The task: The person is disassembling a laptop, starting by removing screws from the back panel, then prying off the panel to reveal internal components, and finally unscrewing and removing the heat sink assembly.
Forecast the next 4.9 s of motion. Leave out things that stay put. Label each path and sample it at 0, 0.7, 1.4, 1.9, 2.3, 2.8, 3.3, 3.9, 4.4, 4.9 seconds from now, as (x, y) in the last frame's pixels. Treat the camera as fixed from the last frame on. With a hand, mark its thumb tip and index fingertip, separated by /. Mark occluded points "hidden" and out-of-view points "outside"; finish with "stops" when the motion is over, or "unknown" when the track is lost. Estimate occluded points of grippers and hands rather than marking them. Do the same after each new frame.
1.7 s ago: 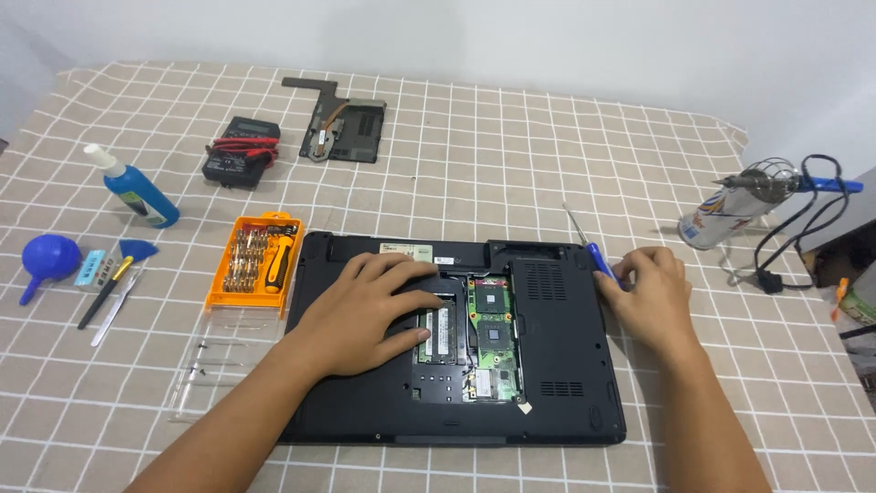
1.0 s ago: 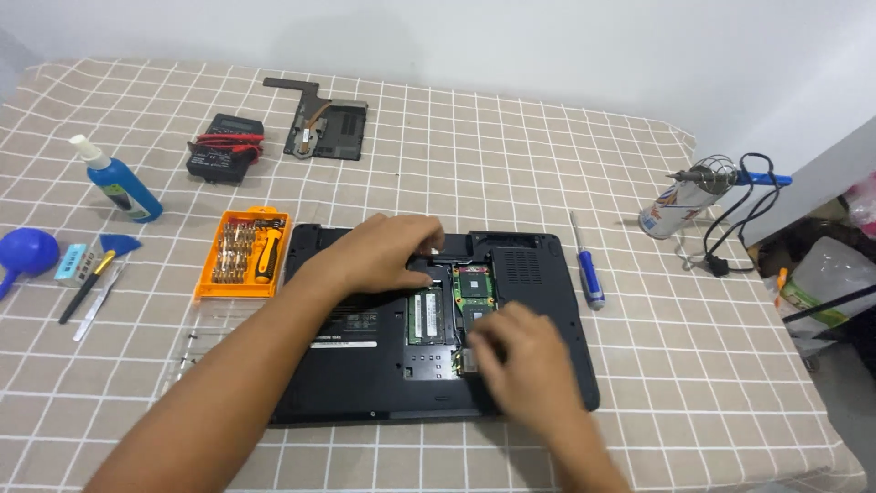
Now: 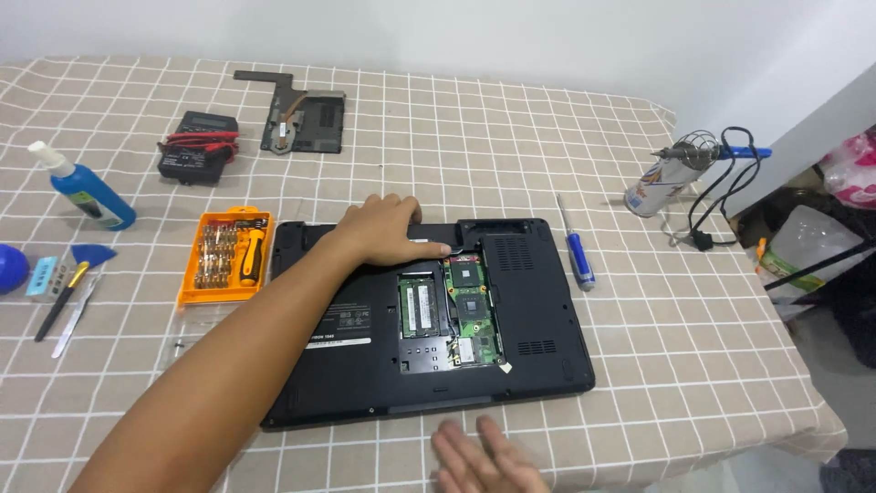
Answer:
black laptop: (427, 320) (435, 340) (433, 301) stops
left hand: (450, 253)/(419, 225) (446, 251)/(385, 257) (385, 262)/(332, 299) (364, 264)/(332, 279) (389, 271)/(378, 226) (412, 280)/(436, 237) (413, 279)/(438, 243) (409, 277)/(441, 255) (408, 283)/(431, 244) (409, 297)/(409, 287)
right hand: (525, 436)/(441, 439) (562, 398)/(544, 364) (502, 255)/(507, 233) (498, 279)/(494, 257) (473, 271)/(475, 228) (471, 276)/(456, 257) (472, 276)/(455, 255) (471, 276)/(461, 247) (473, 276)/(458, 248) (474, 278)/(469, 282)

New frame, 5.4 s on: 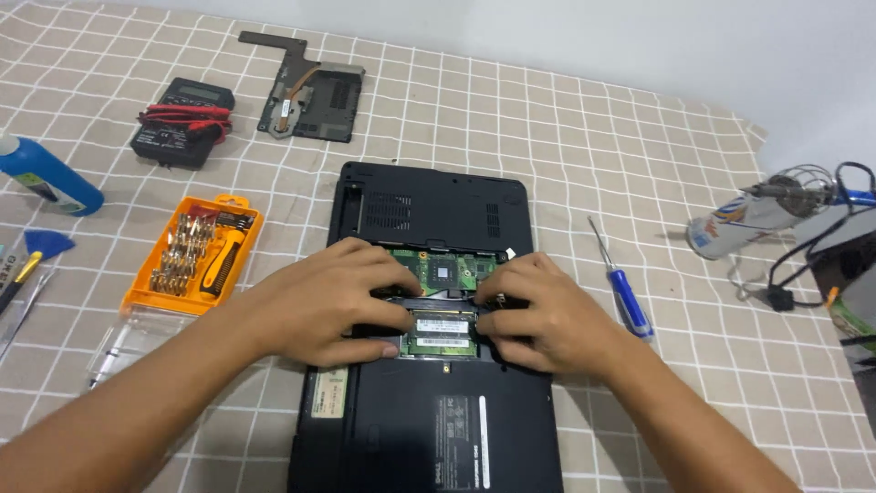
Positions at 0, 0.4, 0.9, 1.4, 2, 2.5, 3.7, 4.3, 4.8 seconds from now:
left hand: (399, 349)/(403, 334) (397, 352)/(402, 332) (397, 349)/(404, 329) (397, 350)/(405, 328) (399, 350)/(402, 328) (396, 350)/(401, 328) (411, 334)/(410, 318) (437, 356)/(432, 325) (433, 354)/(431, 326)
right hand: (485, 331)/(480, 334) (484, 328)/(479, 333) (480, 320)/(475, 331) (484, 315)/(478, 327) (481, 324)/(480, 334) (487, 323)/(476, 331) (475, 352)/(466, 325) (463, 360)/(466, 325) (468, 359)/(467, 326)

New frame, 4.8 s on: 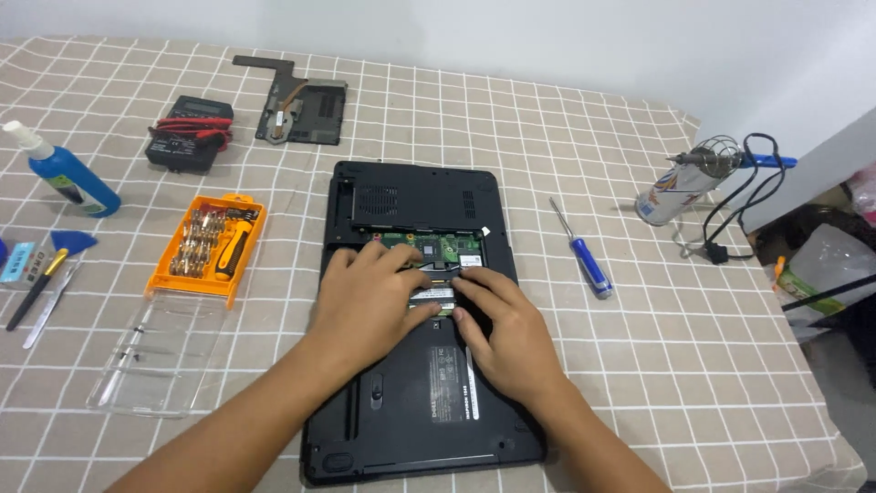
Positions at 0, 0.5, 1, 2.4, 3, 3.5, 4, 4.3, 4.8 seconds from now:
left hand: (426, 310)/(423, 287) (429, 304)/(433, 286) (428, 301)/(434, 285) (434, 305)/(437, 283) (436, 308)/(435, 287) (419, 304)/(416, 285) (403, 291)/(409, 290) stops
right hand: (456, 307)/(453, 283) (458, 307)/(454, 283) (462, 307)/(452, 285) (466, 289)/(471, 268) (463, 291)/(481, 258) (455, 305)/(454, 281) (462, 305)/(455, 283) (459, 298)/(456, 287) (458, 296)/(463, 296)

